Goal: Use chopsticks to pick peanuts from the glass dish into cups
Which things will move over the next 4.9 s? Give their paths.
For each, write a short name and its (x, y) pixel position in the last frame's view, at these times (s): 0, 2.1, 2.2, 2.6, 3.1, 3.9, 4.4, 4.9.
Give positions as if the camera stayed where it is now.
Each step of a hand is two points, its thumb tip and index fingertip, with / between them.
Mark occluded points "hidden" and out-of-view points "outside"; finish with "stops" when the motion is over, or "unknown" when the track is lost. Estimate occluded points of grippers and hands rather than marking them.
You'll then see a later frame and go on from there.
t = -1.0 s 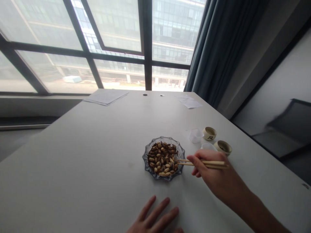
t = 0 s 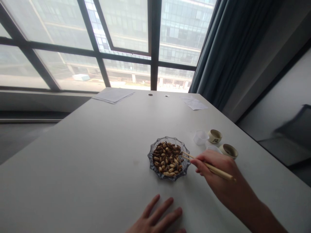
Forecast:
pair of wooden chopsticks: (207, 166) (288, 180) (283, 179) (211, 170) (205, 169) (271, 170) (282, 182) (284, 180)
right hand: (194, 158)/(198, 173) (292, 166)/(274, 169) (283, 165)/(264, 167) (201, 161)/(199, 176) (195, 160)/(194, 174) (282, 160)/(265, 165) (283, 168)/(272, 173) (292, 169)/(276, 173)

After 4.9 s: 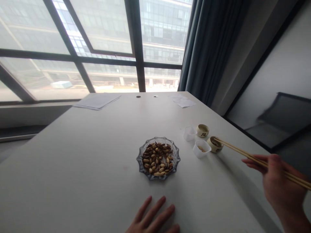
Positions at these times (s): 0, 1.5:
pair of wooden chopsticks: (260, 162) (196, 162)
right hand: (265, 152)/(254, 157) (185, 156)/(187, 169)

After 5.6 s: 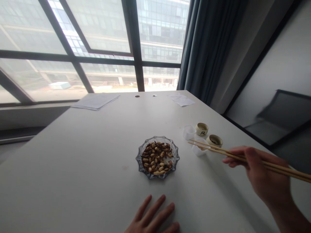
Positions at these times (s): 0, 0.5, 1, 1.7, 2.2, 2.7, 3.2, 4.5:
pair of wooden chopsticks: (247, 159) (194, 154) (194, 155) (191, 154) (219, 155) (261, 158) (262, 164) (181, 148)
small dark nut: hidden hidden hidden (167, 160) (174, 151) (219, 134) hidden hidden
right hand: (240, 147)/(231, 151) (181, 150)/(186, 164) (181, 149)/(188, 166) (177, 147)/(191, 164) (205, 144)/(205, 156) (267, 150)/(259, 154) (263, 153)/(254, 157) (163, 146)/(170, 157)

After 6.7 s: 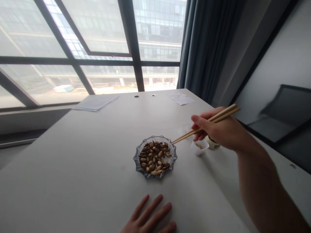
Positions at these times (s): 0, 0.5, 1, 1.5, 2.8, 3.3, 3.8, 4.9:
pair of wooden chopsticks: (205, 125) (180, 146) (178, 148) (199, 135) (200, 135) (239, 117) (228, 113) (176, 147)
right hand: (187, 118)/(193, 129) (162, 150)/(173, 156) (161, 149)/(175, 157) (179, 135)/(185, 142) (181, 132)/(189, 143) (226, 111)/(229, 118) (214, 108)/(218, 115) (160, 146)/(170, 156)

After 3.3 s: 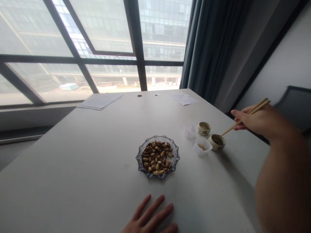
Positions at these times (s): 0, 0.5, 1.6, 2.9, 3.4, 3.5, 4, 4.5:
pair of wooden chopsticks: (244, 118) (234, 115) (180, 147) (179, 147) (180, 144) (189, 140) (240, 120) (232, 115)
right hand: (231, 112)/(234, 119) (218, 109)/(223, 116) (163, 146)/(173, 156) (161, 146)/(170, 154) (163, 140)/(172, 149) (173, 133)/(180, 142) (228, 111)/(230, 121) (210, 112)/(211, 119)

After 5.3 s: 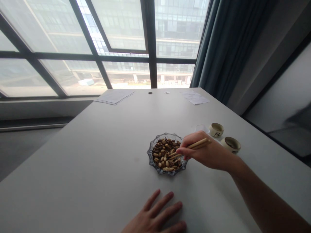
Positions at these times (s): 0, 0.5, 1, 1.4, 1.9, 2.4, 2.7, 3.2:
pair of wooden chopsticks: (190, 149) (209, 141) (235, 128) (248, 122) (197, 143) (193, 146) (190, 146) (195, 143)
right hand: (175, 151)/(183, 160) (190, 139)/(197, 149) unknown

